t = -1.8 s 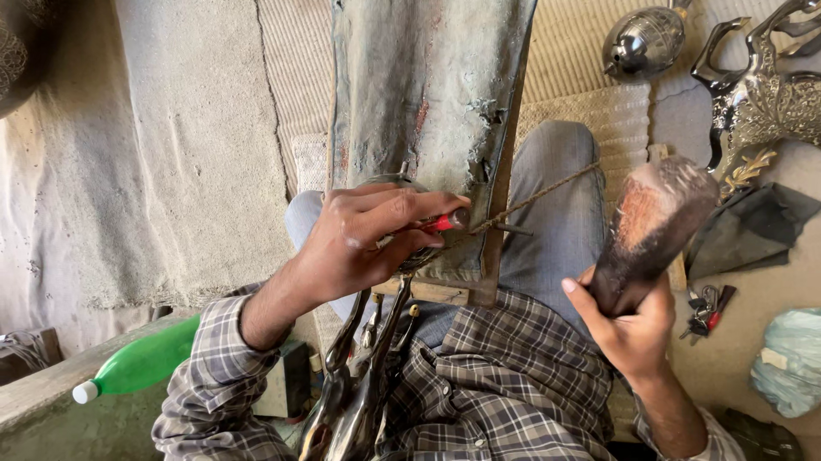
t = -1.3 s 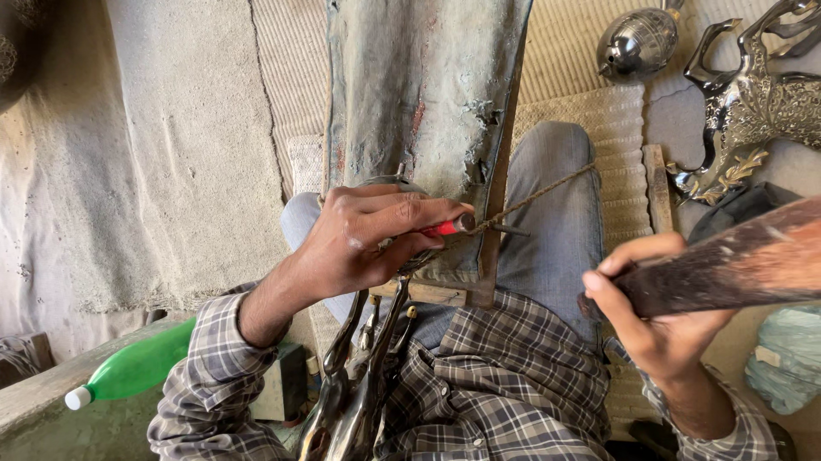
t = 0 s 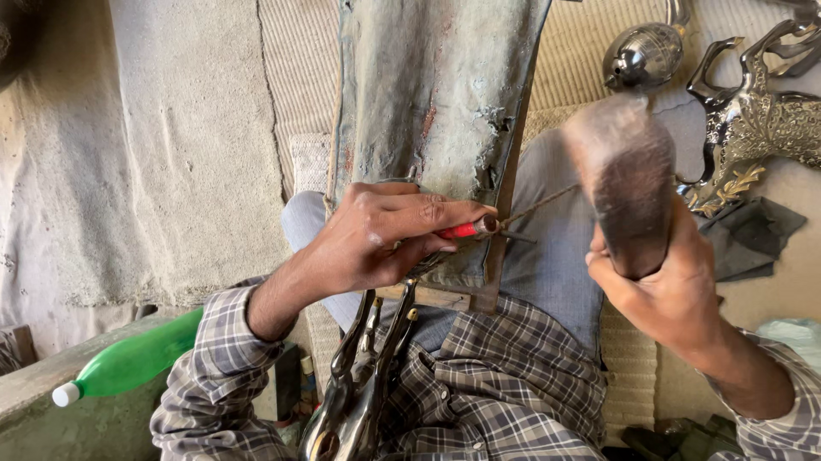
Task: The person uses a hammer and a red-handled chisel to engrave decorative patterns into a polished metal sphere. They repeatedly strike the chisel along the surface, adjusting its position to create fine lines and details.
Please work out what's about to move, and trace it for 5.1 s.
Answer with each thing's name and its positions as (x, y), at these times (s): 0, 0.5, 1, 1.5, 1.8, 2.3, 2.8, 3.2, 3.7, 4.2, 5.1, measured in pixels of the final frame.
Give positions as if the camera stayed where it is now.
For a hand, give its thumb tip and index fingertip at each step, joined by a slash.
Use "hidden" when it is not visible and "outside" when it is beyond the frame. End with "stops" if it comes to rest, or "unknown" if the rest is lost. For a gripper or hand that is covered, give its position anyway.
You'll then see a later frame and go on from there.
dark wooden mallet: (629, 192) (573, 218) (643, 185) (589, 166) (581, 162) (543, 210) (552, 207) (587, 179) (519, 199) (633, 152) (568, 160)
red-handled chisel: (462, 230) (462, 232) (437, 227) (442, 224) (445, 224) (432, 231) (444, 229) (428, 210) (431, 227) (433, 223) (407, 195)
left hand: (444, 246)/(469, 214) (443, 252)/(472, 217) (434, 247)/(452, 205) (432, 243)/(448, 206) (436, 243)/(455, 206) (438, 246)/(442, 235) (433, 247)/(446, 224) (423, 239)/(432, 186) (427, 237)/(451, 217) (424, 248)/(447, 204) (412, 220)/(415, 171)
right hand: (601, 252)/(620, 188) (605, 242)/(615, 194) (604, 237)/(677, 180) (582, 234)/(601, 177) (577, 224)/(607, 147) (609, 227)/(587, 178) (617, 233)/(629, 158) (623, 215)/(635, 143) (582, 229)/(579, 181) (598, 223)/(610, 194) (620, 199)/(602, 115)

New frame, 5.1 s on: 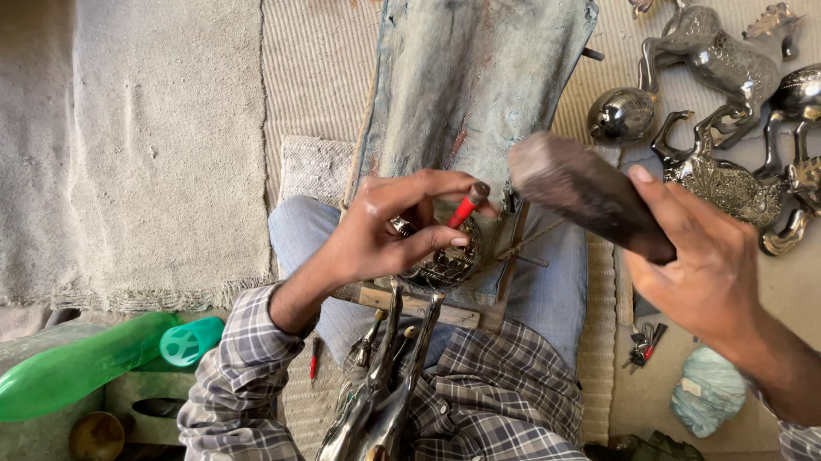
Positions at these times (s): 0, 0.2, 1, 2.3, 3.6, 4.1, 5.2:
dark wooden mallet: (594, 197) (668, 148) (545, 200) (634, 203) (509, 102) (498, 160) (511, 128)
red-handled chisel: (463, 211) (462, 222) (459, 230) (412, 196) (427, 203) (429, 205) (412, 186)
left hand: (462, 235)/(477, 190) (460, 247)/(479, 200) (463, 254)/(481, 219) (422, 221)/(414, 165) (435, 227)/(439, 179) (439, 226)/(442, 201) (415, 211)/(413, 152)
right hand: (627, 234)/(638, 164) (624, 232)/(693, 139) (622, 224)/(603, 147) (574, 252)/(615, 211) (580, 179)/(542, 58) (607, 179)/(539, 91) (615, 169)/(535, 87)

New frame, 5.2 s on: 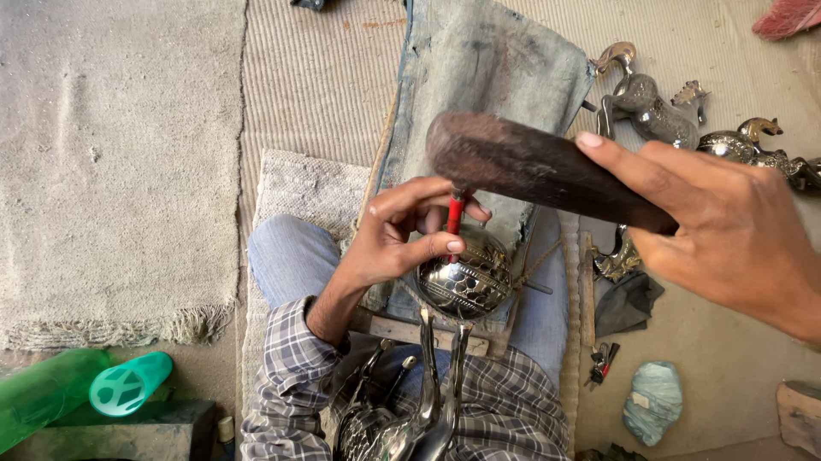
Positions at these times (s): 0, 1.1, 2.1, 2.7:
dark wooden mallet: (549, 172) (532, 132) (533, 154) (524, 165)
left hand: (455, 245)/(458, 187) (466, 249)/(471, 190) (450, 255)/(463, 209) (446, 238)/(447, 190)
right hand: (637, 216)/(586, 140) (601, 204)/(556, 102) (645, 194)/(561, 131) (639, 193)/(557, 133)

